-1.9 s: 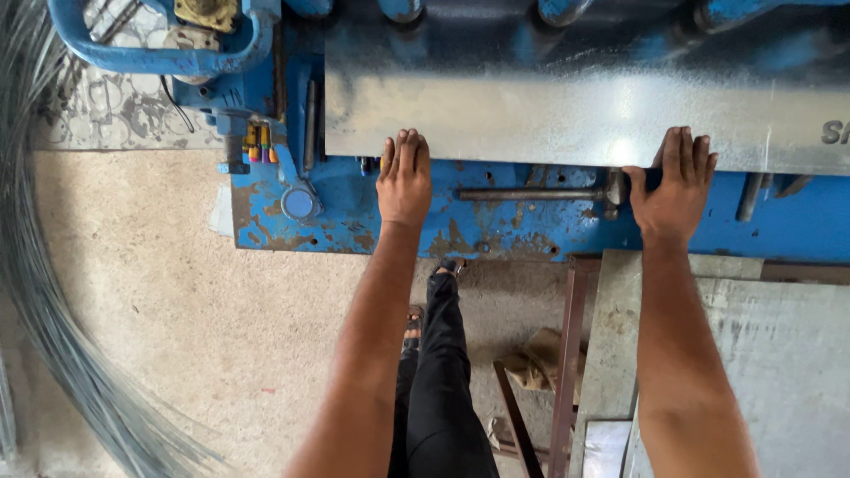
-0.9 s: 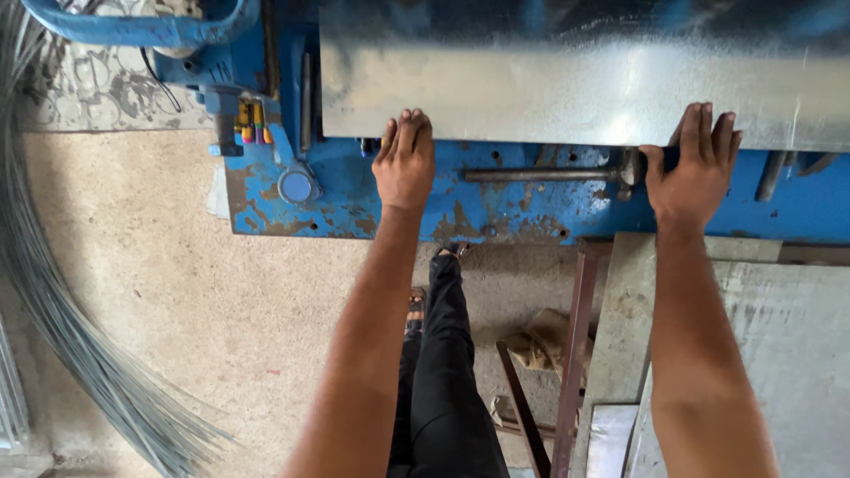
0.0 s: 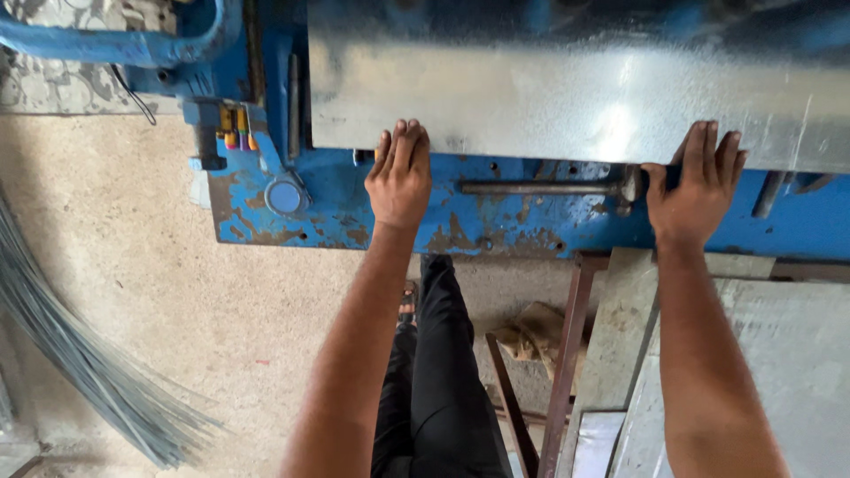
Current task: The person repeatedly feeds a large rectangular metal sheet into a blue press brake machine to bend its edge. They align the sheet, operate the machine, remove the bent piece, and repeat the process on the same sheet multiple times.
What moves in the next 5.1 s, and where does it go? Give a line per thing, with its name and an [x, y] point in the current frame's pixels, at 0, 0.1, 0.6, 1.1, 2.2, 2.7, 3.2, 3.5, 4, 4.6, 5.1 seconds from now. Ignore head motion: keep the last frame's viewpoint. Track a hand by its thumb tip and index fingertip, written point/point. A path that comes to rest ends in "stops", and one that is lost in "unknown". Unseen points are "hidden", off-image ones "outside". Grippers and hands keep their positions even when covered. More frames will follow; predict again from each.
long galvanized metal sheet with printed logo: [582, 90] [575, 93] [563, 102] [563, 88] [588, 91] [599, 98] [597, 98] [598, 97] [653, 99] [803, 124] [782, 141]
left hand: [414, 141]/[421, 131] [414, 140]/[420, 127] [413, 138]/[417, 124] [411, 142]/[416, 126] [420, 138]/[424, 123] [421, 140]/[426, 126] [422, 140]/[425, 126] [423, 140]/[427, 127] [427, 131]/[432, 122] [428, 170]/[423, 139] [372, 100]/[346, 63]
right hand: [643, 157]/[701, 126] [644, 158]/[700, 126] [645, 157]/[698, 124] [649, 160]/[681, 136] [652, 158]/[681, 134] [653, 155]/[686, 133] [653, 159]/[685, 131] [650, 154]/[683, 129] [649, 155]/[686, 127] [626, 186]/[660, 157] [592, 198]/[605, 193]

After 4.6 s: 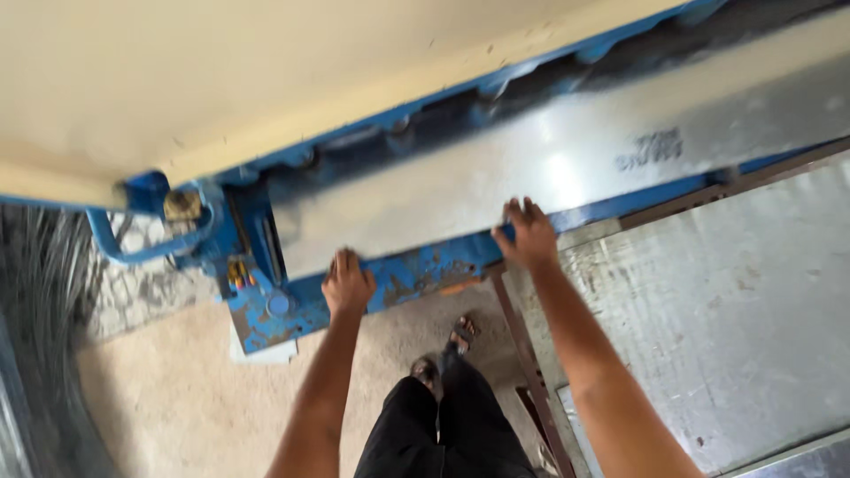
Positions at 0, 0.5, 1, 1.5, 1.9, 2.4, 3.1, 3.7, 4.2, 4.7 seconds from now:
long galvanized metal sheet with printed logo: [564, 157] [570, 168] [718, 136] [718, 136] [718, 136] hidden hidden hidden hidden hidden
long galvanized metal sheet: hidden [723, 418] [723, 418] [723, 398] [639, 381] [610, 441] [563, 450] [572, 439] [574, 414] [604, 389]
left hand: [363, 268]/[352, 250] [315, 239]/[295, 224] [441, 270]/[437, 262] [507, 362]/[501, 352] [478, 419]/[477, 401] [453, 456]/[457, 439] [453, 449]/[464, 428] [433, 435]/[434, 415] [434, 411]/[422, 396] [436, 360]/[422, 336]
right hand: [495, 230]/[505, 204] [486, 246]/[499, 240] [505, 385]/[508, 382] outside outside outside outside outside outside [458, 450]/[462, 446]

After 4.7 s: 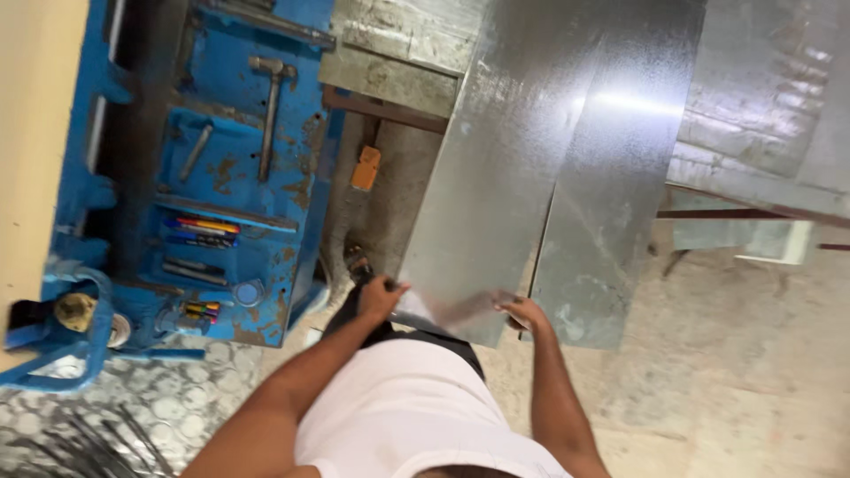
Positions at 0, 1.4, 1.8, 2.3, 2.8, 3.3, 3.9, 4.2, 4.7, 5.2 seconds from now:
long galvanized metal sheet: [502, 159] [397, 126] [425, 112] [408, 69] [412, 88] [400, 87] [360, 92] [339, 100] [307, 92] [278, 98]
left hand: [407, 282]/[389, 281] [382, 292]/[363, 272] [342, 287]/[325, 264] [391, 283]/[361, 263] [389, 276]/[368, 255] [384, 280]/[359, 251] [341, 261]/[321, 236] [318, 275]/[278, 273] [309, 296]/[316, 311] [287, 301]/[297, 317]
right hand: [489, 303]/[498, 296] [414, 285]/[421, 282] [435, 274]/[446, 267] [443, 211]/[450, 211] [440, 231]/[391, 213] [428, 190]/[392, 205] [388, 183]/[355, 182] [383, 179]/[351, 176] [368, 187]/[339, 177] [355, 174]/[332, 155]

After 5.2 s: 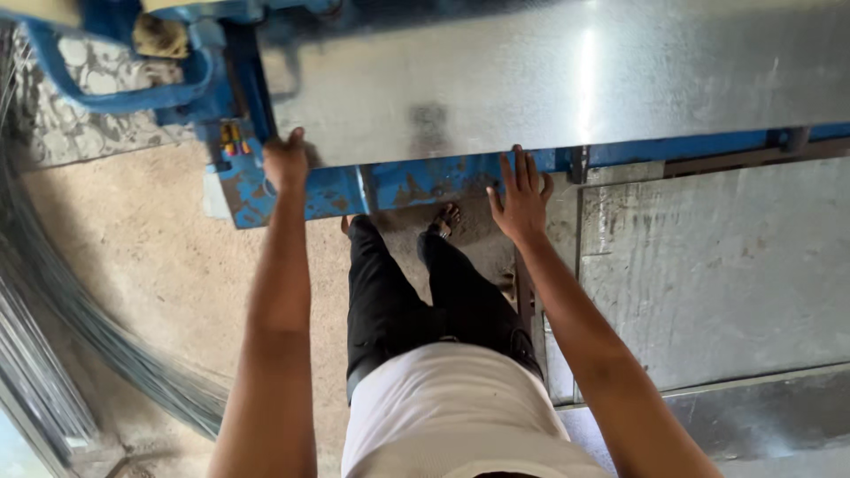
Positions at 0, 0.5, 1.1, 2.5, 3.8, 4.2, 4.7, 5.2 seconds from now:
long galvanized metal sheet: [564, 77] [542, 84] [516, 83] [441, 111] [469, 82] [465, 85] stops
left hand: [302, 129]/[286, 145] [291, 123]/[281, 144] [287, 103]/[278, 120] [294, 114]/[285, 119] [281, 102]/[281, 109] stops
right hand: [489, 186]/[505, 154] [517, 147]/[522, 124] [531, 112]/[545, 92] [545, 122]/[550, 94] [554, 113]/[546, 88] stops

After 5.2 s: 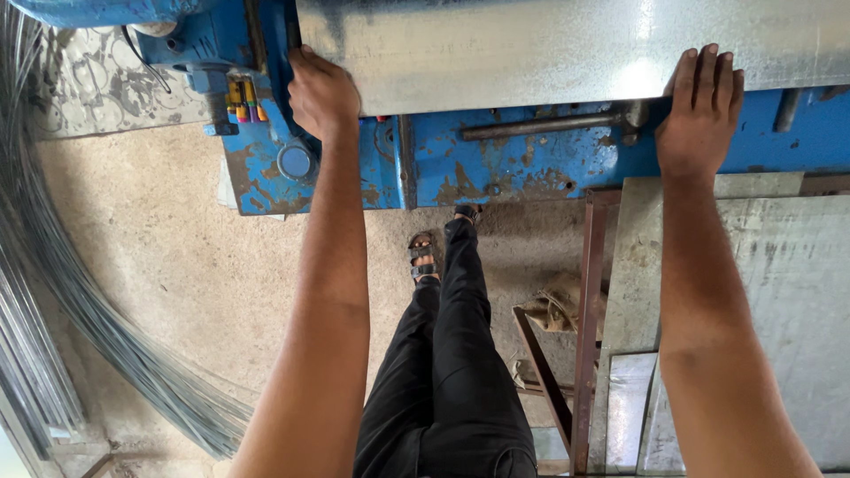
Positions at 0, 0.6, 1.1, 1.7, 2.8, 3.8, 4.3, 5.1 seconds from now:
long galvanized metal sheet: [574, 49] [566, 51] [564, 43] [567, 32] [556, 37] [551, 42] [564, 32] [555, 9]
left hand: [304, 47]/[307, 56] [306, 44]/[306, 50] [307, 45]/[304, 47] [301, 34]/[302, 40] [309, 6]/outside [302, 11]/[304, 9] [313, 8]/outside [406, 101]/[403, 54]
right hand: [690, 94]/[694, 57] [691, 97]/[693, 60] [646, 94]/[685, 46] [644, 86]/[704, 36] [668, 83]/[728, 37] [670, 87]/[727, 38] [666, 82]/[725, 38] [474, 83]/[497, 40]

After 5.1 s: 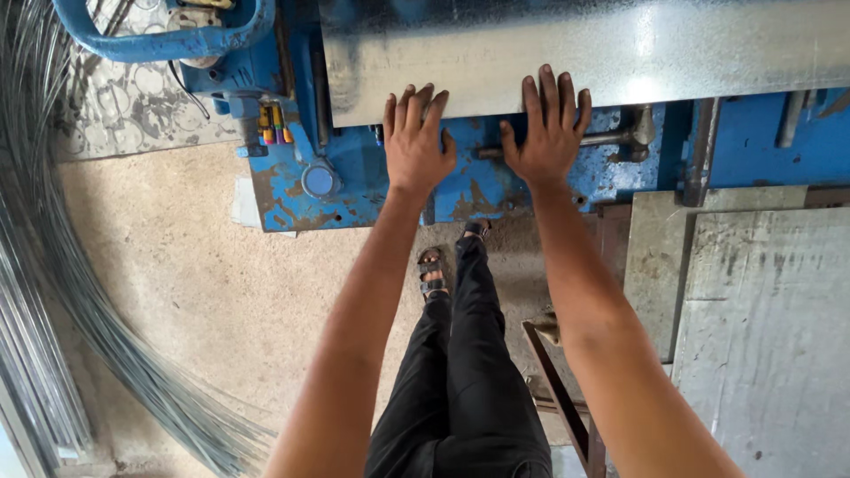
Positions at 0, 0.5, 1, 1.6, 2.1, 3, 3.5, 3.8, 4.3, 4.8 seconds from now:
long galvanized metal sheet: [584, 53] [570, 83] [592, 65] [594, 72] [585, 72] [704, 49] outside outside outside outside
right hand: [507, 117]/[528, 78] [507, 123]/[527, 87] [510, 119]/[529, 81] [508, 121]/[529, 84] [507, 122]/[527, 84] [504, 137]/[534, 86] [511, 166]/[540, 122] [577, 224]/[594, 204] [583, 307]/[586, 307] [482, 357]/[485, 361]

